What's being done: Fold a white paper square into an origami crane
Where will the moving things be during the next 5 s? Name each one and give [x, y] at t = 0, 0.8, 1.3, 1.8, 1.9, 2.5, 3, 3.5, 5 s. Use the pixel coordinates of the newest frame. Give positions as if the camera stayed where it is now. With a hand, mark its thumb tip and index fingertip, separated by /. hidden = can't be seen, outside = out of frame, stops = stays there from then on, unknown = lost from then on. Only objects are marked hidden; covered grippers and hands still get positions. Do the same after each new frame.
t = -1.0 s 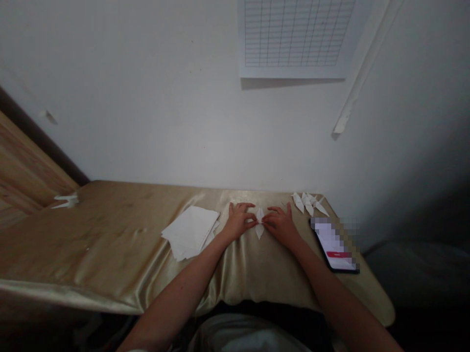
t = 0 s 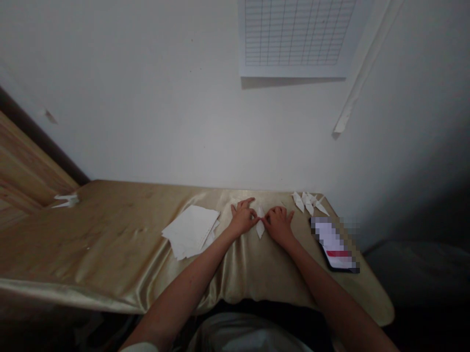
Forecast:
left hand: [258, 220]/[256, 221] [259, 220]/[260, 217] [259, 220]/[261, 212] [260, 220]/[261, 208] [260, 220]/[260, 207] [259, 220]/[261, 214] [257, 223]/[258, 214] [257, 217]/[258, 205] [259, 224]/[259, 221]
right hand: [263, 218]/[266, 218] [263, 219]/[264, 217] [263, 218]/[266, 215] [263, 219]/[262, 210] [263, 219]/[262, 209] [265, 218]/[266, 213] [264, 219]/[262, 218] [268, 215]/[267, 215] [268, 220]/[263, 221]

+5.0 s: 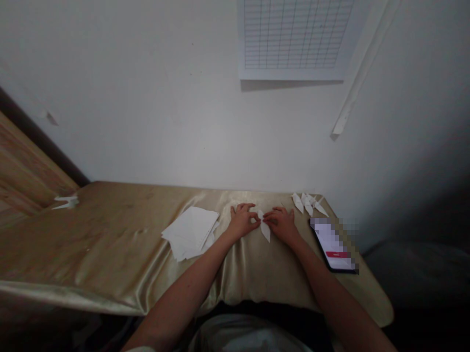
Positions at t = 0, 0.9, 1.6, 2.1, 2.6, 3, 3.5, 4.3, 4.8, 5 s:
partly folded white origami paper: [263, 224] [264, 224] [262, 218] stops
left hand: [259, 225]/[259, 222] [260, 228]/[260, 225] [260, 225]/[260, 223] [260, 223]/[259, 222] [260, 220]/[259, 221] [260, 221]/[259, 221] [260, 222]/[259, 215] [261, 222]/[261, 219] [261, 223]/[262, 213] [262, 223]/[262, 210]
right hand: [268, 221]/[263, 222] [270, 225]/[265, 225] [268, 221]/[265, 222] [267, 220]/[266, 220] [268, 218]/[266, 222] [268, 218]/[266, 222] [268, 219]/[266, 216] [266, 218]/[265, 218] [266, 220]/[264, 214] [266, 220]/[264, 211]

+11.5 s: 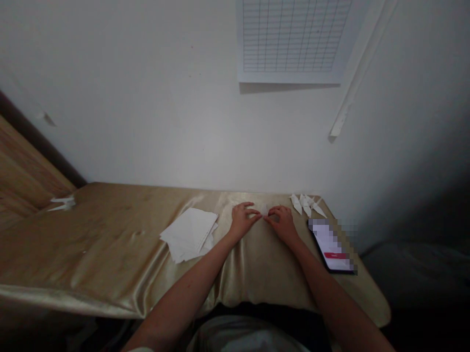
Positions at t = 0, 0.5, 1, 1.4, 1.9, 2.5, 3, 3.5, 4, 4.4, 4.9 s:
left hand: [259, 216]/[259, 214] [258, 216]/[258, 217] [262, 219]/[259, 217] [260, 218]/[259, 218] [259, 219]/[260, 220] [260, 222]/[262, 222] [260, 221]/[261, 222] [260, 222]/[261, 222] stops

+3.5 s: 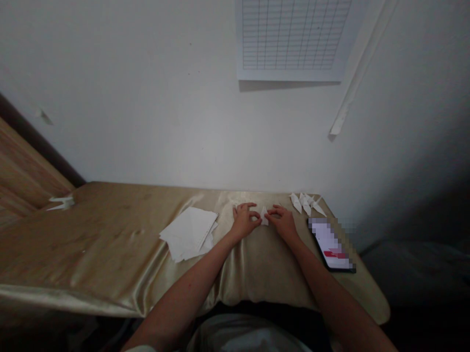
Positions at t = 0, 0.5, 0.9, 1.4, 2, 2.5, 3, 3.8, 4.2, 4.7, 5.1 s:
left hand: [259, 221]/[260, 221] [260, 222]/[261, 222] [260, 222]/[261, 223] [259, 224]/[258, 221] [260, 225]/[264, 218] [264, 225]/[265, 215] [265, 224]/[266, 214] [264, 225]/[263, 221] [264, 225]/[263, 215] [264, 225]/[262, 210] [262, 222]/[261, 220]
right hand: [266, 214]/[267, 214] [266, 216]/[267, 214] [267, 215]/[266, 213] [265, 217]/[265, 214] [266, 219]/[269, 214] stops

